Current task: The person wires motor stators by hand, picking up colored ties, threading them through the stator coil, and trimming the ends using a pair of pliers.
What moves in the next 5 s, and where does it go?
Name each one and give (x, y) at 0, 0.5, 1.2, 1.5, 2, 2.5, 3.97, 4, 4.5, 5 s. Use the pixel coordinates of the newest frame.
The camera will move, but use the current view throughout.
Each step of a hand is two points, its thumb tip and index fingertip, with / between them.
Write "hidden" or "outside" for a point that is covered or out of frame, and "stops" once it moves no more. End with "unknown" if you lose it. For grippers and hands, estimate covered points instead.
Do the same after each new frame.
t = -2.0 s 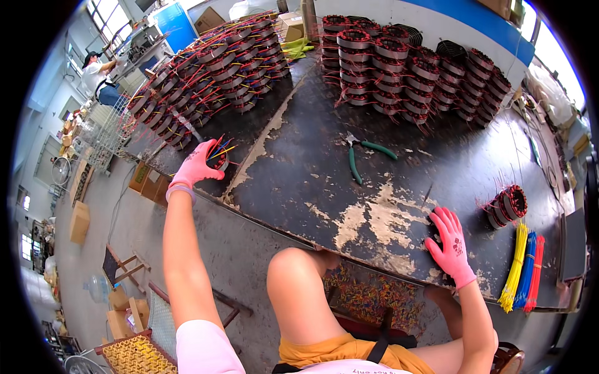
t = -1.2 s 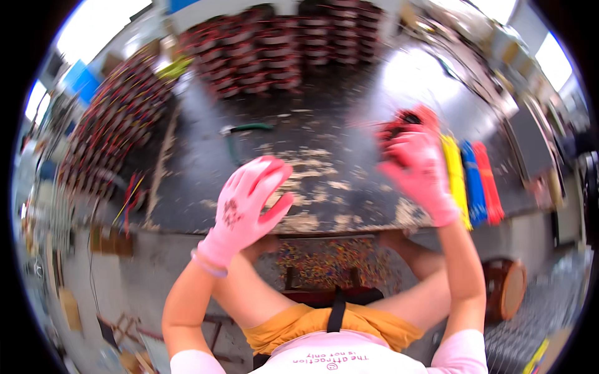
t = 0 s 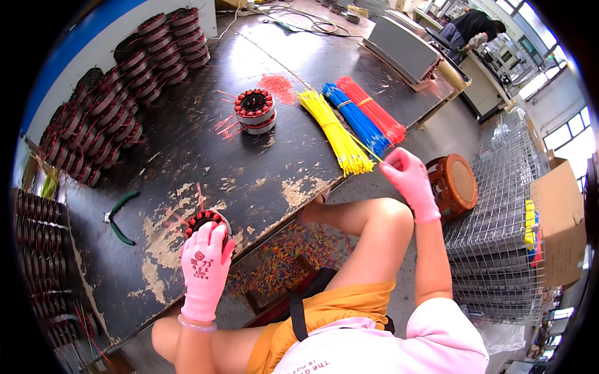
red-coil motor stator: (208, 230) (195, 243) (207, 253) stops
yellow wire tie: (365, 148) (173, 259) (185, 245) (192, 246) (195, 248) (196, 248) (212, 227) (209, 228) (203, 234) (201, 249)
left hand: (228, 243)/(222, 229) (205, 243)/(204, 228) (204, 232)/(200, 218) (211, 227)/(208, 210) (221, 232)/(218, 223) (227, 233)/(224, 225) (254, 215)/(248, 212) (252, 215)/(246, 213) (245, 215)/(240, 211) (234, 234)/(231, 229)
right hand: (383, 166)/(388, 167) (225, 244)/(220, 232) (242, 223)/(240, 217) (213, 224)/(215, 227) (247, 222)/(238, 218) (236, 222)/(233, 216) (274, 204)/(264, 200) (273, 206)/(260, 199) (261, 201)/(253, 186) (247, 221)/(246, 213)

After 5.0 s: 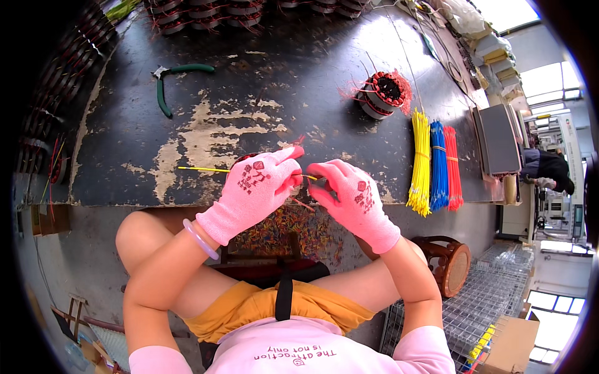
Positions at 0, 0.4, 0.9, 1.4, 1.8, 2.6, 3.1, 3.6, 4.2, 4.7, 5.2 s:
red-coil motor stator: (253, 175) (253, 175) (253, 175) (253, 175) (253, 175) (261, 190) (258, 192) (260, 190) (276, 187) stops
blue wire tie: hidden hidden hidden hidden hidden hidden (437, 171) (442, 170) (239, 167) (249, 174) (244, 170)
left hand: (290, 182)/(291, 176) (288, 194)/(294, 185) (285, 188)/(291, 177) (284, 187)/(290, 179) (285, 187)/(290, 179) (283, 169)/(280, 157) (274, 165)/(275, 147) (279, 169)/(280, 150) (277, 170)/(288, 154) (281, 176)/(287, 164) (292, 180)/(296, 170)
right hand: (315, 181)/(317, 172) (323, 190)/(323, 201) (303, 186)/(304, 179) (306, 180)/(303, 192) (306, 190)/(314, 185) (314, 181)/(316, 177) (440, 192)/(449, 197) (452, 200)/(452, 203) (319, 167)/(318, 167) (307, 183)/(308, 177) (313, 180)/(310, 172)

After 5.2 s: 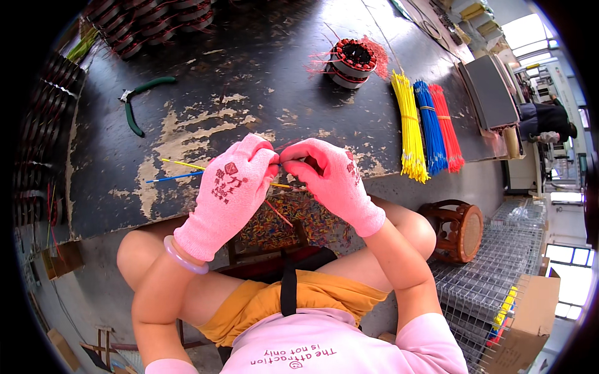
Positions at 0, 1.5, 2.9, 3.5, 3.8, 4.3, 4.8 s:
blue wire tie: (218, 171) (227, 177) (226, 178) (226, 177) (224, 178) (220, 185) (225, 180)
left hand: (269, 171)/(270, 160) (275, 175)/(275, 166) (273, 179)/(275, 170) (275, 178)/(276, 171) (274, 179)/(274, 170) (253, 169)/(263, 150) (243, 166)/(255, 152)
right hand: (290, 167)/(286, 159) (293, 166)/(299, 153) (299, 179)/(296, 174) (293, 183)/(300, 173) (300, 176)/(301, 163) (289, 172)/(288, 162) (452, 161)/(461, 168)

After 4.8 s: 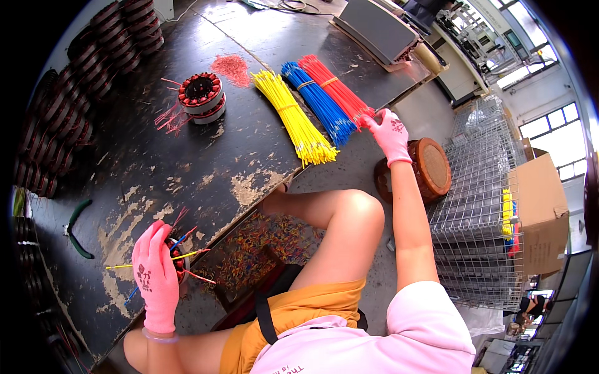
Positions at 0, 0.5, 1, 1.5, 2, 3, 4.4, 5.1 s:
red wire tie: (339, 92) (339, 86) (343, 85) (338, 104) (144, 263) (152, 266) (158, 259) (159, 259)
left hand: (161, 246)/(165, 229) (162, 245)/(164, 228) (161, 245)/(163, 229) (163, 246)/(149, 221) (159, 241)/(150, 224) (179, 240)/(174, 231) (186, 238)/(183, 233) (190, 239)/(184, 233)
right hand: (363, 116)/(379, 116) (365, 103)/(370, 103) (365, 93)/(369, 95) (363, 123)/(365, 123) (187, 230)/(187, 225) (184, 223)/(181, 219) (197, 225)/(193, 209) (198, 231)/(197, 220)

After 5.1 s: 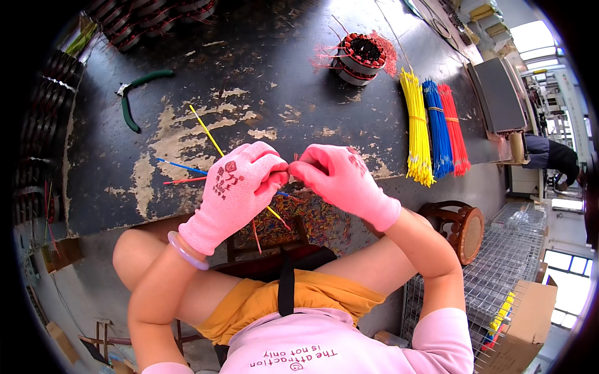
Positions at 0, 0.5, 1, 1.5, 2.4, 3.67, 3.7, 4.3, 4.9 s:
red-coil motor stator: hidden hidden hidden hidden hidden (207, 167) (210, 164) (210, 161) (205, 153)
yellow wire tie: (231, 165) (231, 165) (231, 165) (231, 165) (231, 165) (190, 160) (191, 156) (190, 155) (199, 144)
blue wire tie: (223, 178) (223, 178) (223, 178) (223, 178) (223, 178) (186, 172) (187, 172) (191, 168) (195, 148)
red wire tie: (227, 176) (228, 179) (228, 176) (228, 179) (229, 179) (190, 172) (192, 170) (196, 170) (196, 145)
green-handled pliers: (133, 94) (133, 94) (133, 94) (133, 94) (133, 94) (133, 94) (134, 94) (194, 51) (296, 165)
left hand: (278, 177)/(279, 168) (277, 181)/(279, 172) (277, 179)/(280, 171) (277, 179)/(279, 172) (276, 176)/(276, 167) (216, 196)/(208, 131) (218, 197)/(210, 132) (226, 193)/(214, 123) (198, 184)/(214, 117)
right hand: (295, 174)/(298, 163) (322, 194)/(331, 192) (296, 175)/(297, 175) (299, 178)/(299, 174) (306, 172)/(309, 158) (139, 108)/(177, 66) (134, 113)/(172, 67) (208, 45)/(193, 75) (292, 170)/(289, 192)

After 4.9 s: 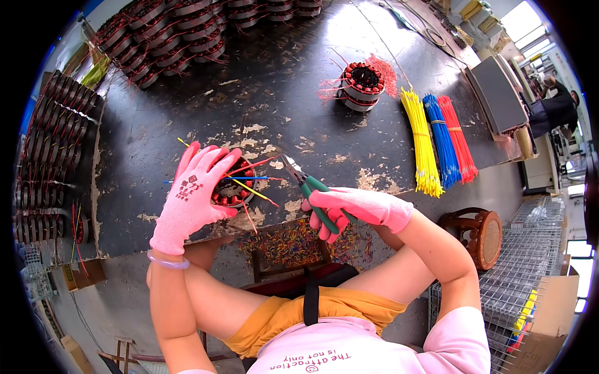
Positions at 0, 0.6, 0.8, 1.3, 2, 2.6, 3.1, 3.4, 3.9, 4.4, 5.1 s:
red-coil motor stator: (232, 183) (234, 183) (235, 184) (235, 182) (236, 181) (231, 181) (232, 180) (233, 180) (197, 199) (188, 207) (71, 215)
yellow wire tie: (226, 176) (226, 174) (221, 177) (219, 176) (220, 180) (214, 189) (214, 189) (215, 189) (179, 205) (173, 210) (64, 220)
blue wire tie: (223, 180) (219, 179) (221, 184) (223, 186) (224, 192) (225, 201) (226, 201) (226, 200) (188, 211) (183, 216) (66, 228)
red wire tie: (223, 177) (223, 184) (221, 189) (220, 192) (223, 195) (227, 203) (227, 202) (228, 202) (191, 220) (183, 221) (68, 239)
green-handled pliers: (314, 190) (301, 184) (312, 180) (303, 182) (305, 183) (312, 176) (299, 181) (296, 178) (235, 123) (177, 115) (177, 115)
left hand: (227, 210)/(238, 152) (230, 209)/(238, 150) (241, 211)/(230, 151) (240, 207)/(231, 150) (242, 207)/(225, 150) (251, 199)/(213, 159) (252, 197)/(213, 160) (257, 197)/(213, 161) (215, 219)/(186, 175) (200, 229)/(174, 182) (88, 231)/(59, 198)
right hand: (310, 195)/(309, 214) (299, 183)/(300, 205) (310, 181)/(304, 203) (302, 184)/(302, 202) (309, 185)/(305, 205) (317, 174)/(304, 198) (302, 184)/(302, 203) (298, 175)/(300, 198) (240, 150)/(264, 123) (242, 180)/(232, 149) (281, 159)/(268, 130)

